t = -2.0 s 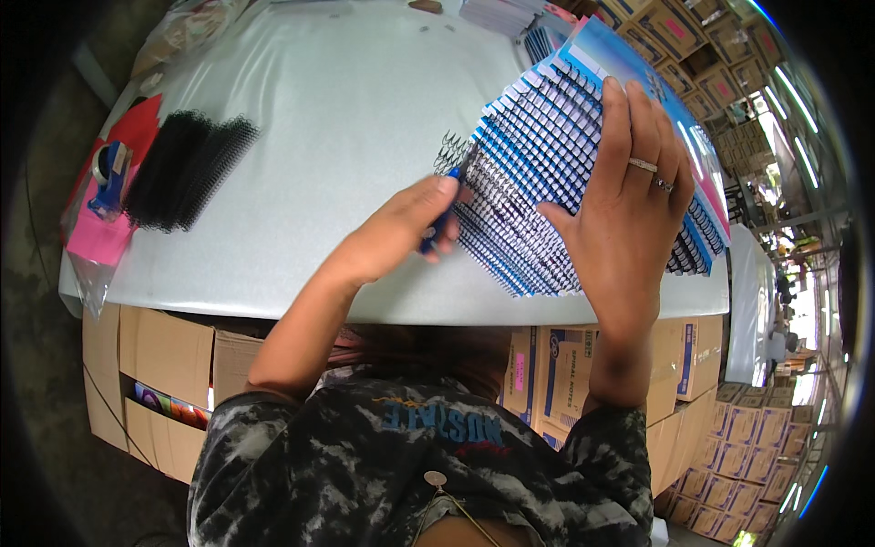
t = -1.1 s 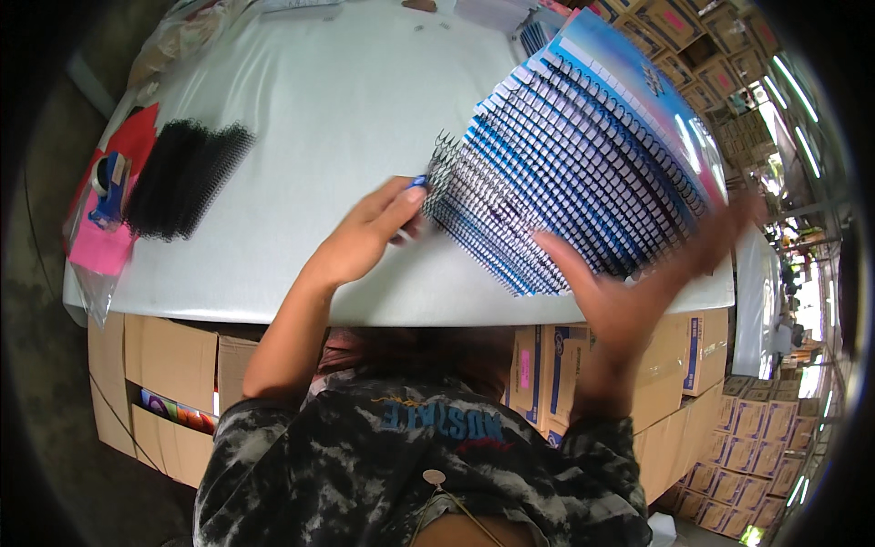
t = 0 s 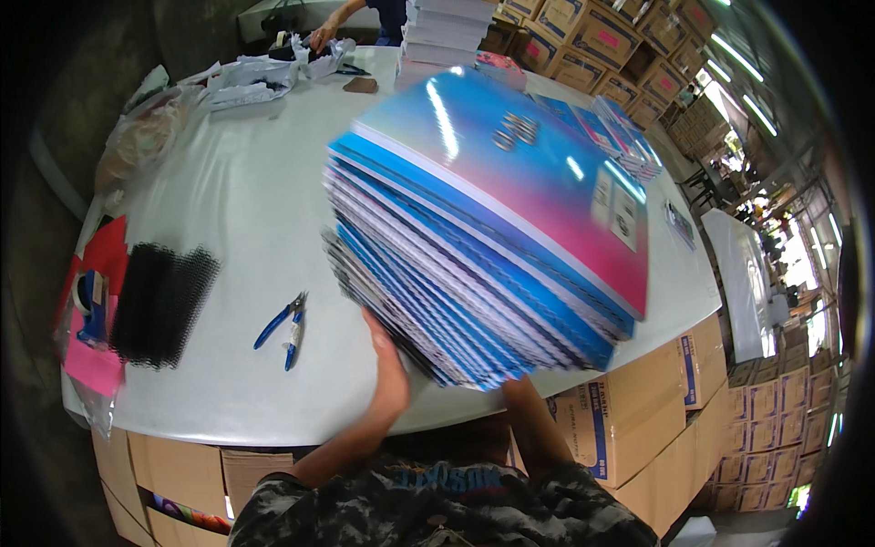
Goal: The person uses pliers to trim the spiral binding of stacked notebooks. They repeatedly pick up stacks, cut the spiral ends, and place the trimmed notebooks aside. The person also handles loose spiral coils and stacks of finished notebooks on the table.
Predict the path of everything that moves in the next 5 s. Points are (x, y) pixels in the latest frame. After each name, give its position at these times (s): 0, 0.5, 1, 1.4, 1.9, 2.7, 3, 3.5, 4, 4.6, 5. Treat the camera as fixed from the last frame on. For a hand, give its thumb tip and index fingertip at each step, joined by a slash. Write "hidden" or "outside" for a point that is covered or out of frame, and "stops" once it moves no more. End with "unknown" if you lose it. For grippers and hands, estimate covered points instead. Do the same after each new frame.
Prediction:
large stack of spiral notebooks: (479, 232) (380, 201) (379, 235) (343, 245) stops
small stack of spiral notebooks: hidden hidden hidden (391, 185) (501, 237) (499, 378) (486, 401) (497, 396) (519, 360) (514, 259) (495, 233)
left hand: (377, 335)/(366, 307) (269, 264)/(283, 254) (197, 170)/(275, 124) (213, 117)/(316, 125) (588, 209)/(485, 138) (432, 363)/(421, 300) (411, 429)/(432, 346) (434, 431)/(459, 337) (435, 323)/(459, 290) (496, 264)/(446, 246) (460, 276)/(419, 266)
right hand: (523, 316)/(491, 309) (460, 301)/(440, 290) (540, 87)/(452, 113) (538, 108)/(486, 116) (590, 223)/(549, 196) (554, 365)/(538, 336) (552, 380)/(519, 371) (538, 399)/(546, 343) (547, 409)/(567, 353) (542, 265)/(518, 261) (519, 227)/(499, 227)

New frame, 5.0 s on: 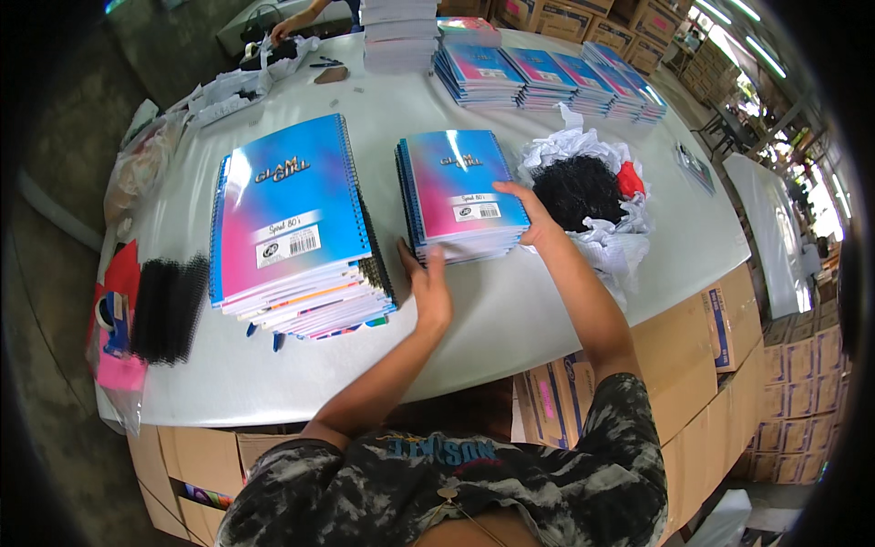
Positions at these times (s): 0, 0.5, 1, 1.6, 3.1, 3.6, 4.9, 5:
large stack of spiral notebooks: (294, 226) (294, 226) (294, 226) (294, 226) (294, 226) (294, 226) (342, 231) (347, 227)
small stack of spiral notebooks: (461, 191) (396, 96) (389, 74) (374, 83) stops
left hand: (431, 242)/(399, 238) (492, 294)/(470, 249) (494, 306)/(489, 263) (498, 296)/(494, 269) (501, 298)/(497, 272) (506, 307)/(510, 288) (227, 189)/(266, 186) (235, 190)/(269, 195)
right hand: (495, 183)/(478, 186) (437, 96)/(427, 110) (434, 69)/(427, 86) (448, 85)/(456, 87) (435, 86)/(427, 80) (400, 119)/(404, 93) (452, 144)/(417, 149) (454, 144)/(421, 151)

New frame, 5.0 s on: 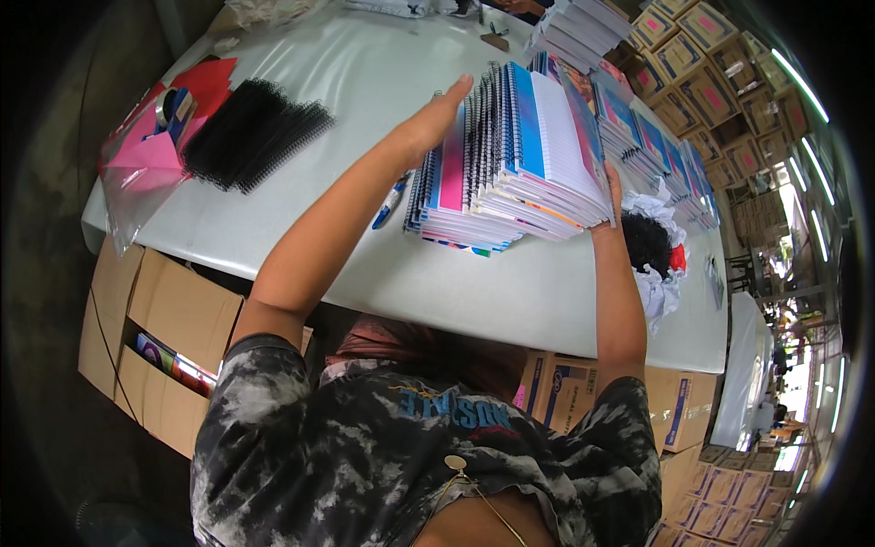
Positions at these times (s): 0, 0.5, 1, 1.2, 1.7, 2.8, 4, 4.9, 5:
large stack of spiral notebooks: (506, 164) (522, 165) (520, 162) (513, 157) (498, 153) (555, 209) (565, 215) (570, 203) (564, 203)
left hand: (473, 74)/(452, 97) (535, 108)/(479, 101) (535, 131)/(481, 115) (518, 121)/(473, 111) (427, 89)/(439, 105) (515, 252)/(462, 225) (582, 109)/(579, 68) (528, 178)/(529, 169) (499, 156)/(501, 145)
right hand: (605, 161)/(578, 148) (602, 164)/(573, 152) (607, 163)/(578, 152) (596, 152)/(566, 147) (560, 132)/(534, 135) (623, 215)/(604, 203) (644, 169)/(628, 167) (585, 232)/(605, 199) (575, 236)/(604, 200)

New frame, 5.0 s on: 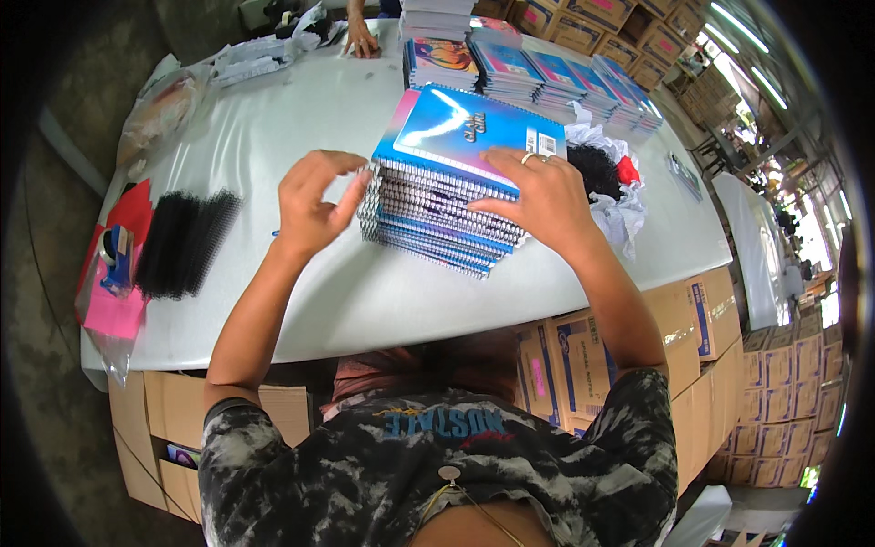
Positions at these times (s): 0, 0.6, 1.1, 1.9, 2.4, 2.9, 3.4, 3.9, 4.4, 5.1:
blue-handled cutting pliers: (276, 234) (317, 258) (392, 262) (397, 256) (391, 249) (388, 241) (387, 244) (390, 239) (392, 236) (356, 283)
large stack of spiral notebooks: (458, 181) (462, 186) (463, 197) (461, 205) (463, 202) (465, 200) (467, 199) (472, 196) (473, 191) (473, 178)
left hand: (363, 172)/(358, 163) (325, 271)/(302, 245) (389, 244)/(430, 241) (387, 234)/(432, 243) (380, 225)/(425, 237) (376, 218)/(419, 236) (376, 222)/(424, 238) (380, 214)/(430, 229) (376, 208)/(428, 221) (338, 264)/(373, 275)
right hand: (478, 209)/(493, 158) (370, 207)/(366, 179) (384, 199)/(384, 183) (382, 199)/(376, 188) (379, 194)/(371, 182) (378, 189)/(371, 177) (373, 181)/(371, 172) (382, 186)/(383, 169) (363, 180)/(365, 171) (627, 70)/(628, 70)

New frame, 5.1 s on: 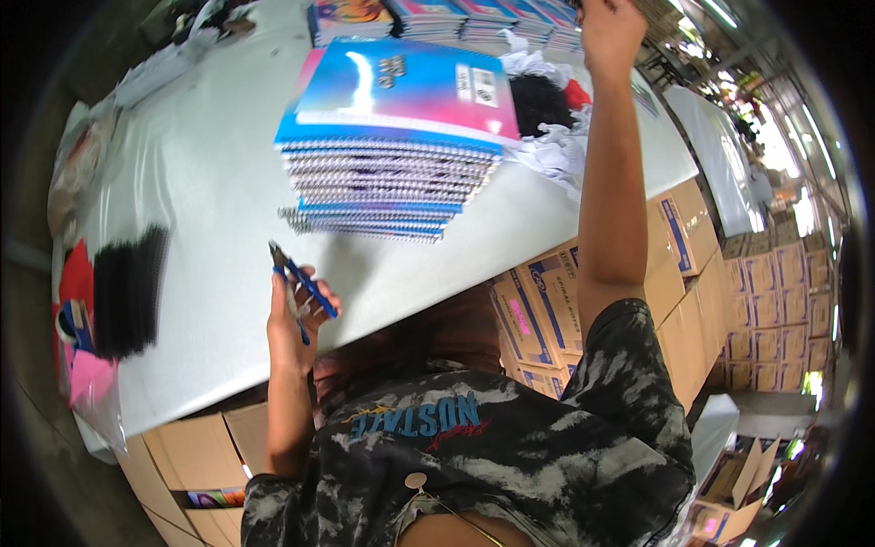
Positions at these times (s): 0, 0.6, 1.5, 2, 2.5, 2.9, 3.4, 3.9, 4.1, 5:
blue-handled cutting pliers: (297, 286) (306, 261) (288, 246) (289, 261) (296, 253) (294, 258) (301, 254) (305, 263) stops
large stack of spiral notebooks: (394, 137) (384, 142) (390, 148) (384, 157) (381, 160) (378, 164) (376, 167) (373, 171) stops
left hand: (270, 274)/(311, 272) (274, 249)/(328, 241) (268, 218)/(335, 210) (270, 227)/(337, 228) (284, 225)/(331, 227) (275, 228)/(337, 221) (279, 226)/(341, 216) (286, 236)/(346, 224) (284, 234)/(344, 227) (295, 237)/(342, 234)
right hand: outside (350, 134)/(348, 91) (338, 165)/(314, 112) (347, 180)/(309, 114) stops

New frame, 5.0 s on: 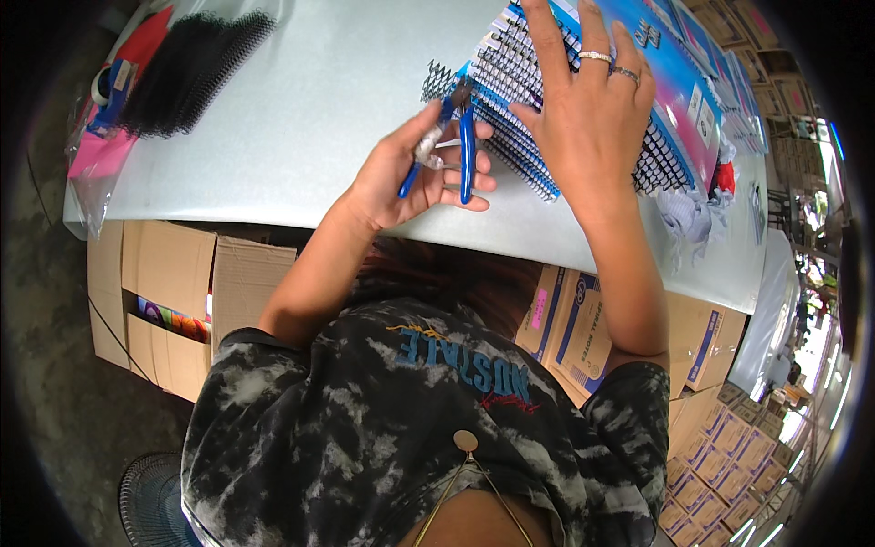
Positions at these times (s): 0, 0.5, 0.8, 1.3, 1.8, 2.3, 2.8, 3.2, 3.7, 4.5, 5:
blue-handled cutting pliers: (447, 137) (351, 90) (303, 105) stops
large stack of spiral notebooks: (571, 101) (590, 83) (584, 91) (570, 89) (521, 47) (573, 72) (499, 55) (476, 48) outside (476, 34) outside
left hand: (438, 100)/(485, 131) (363, 109)/(340, 87) (423, 131)/(387, 95) (493, 127)/(438, 95) outside outside outside outside outside (406, 148)/(419, 118) outside
right hand: (539, 108)/(533, 2) (665, 98)/(754, 73) (689, 145)/(661, 111) (647, 139)/(621, 110) (672, 110)/(604, 85) (680, 94)/(631, 66) (642, 50)/(567, 26) (651, 67)/(601, 17) (705, 68)/outside (518, 146)/(511, 81) outside

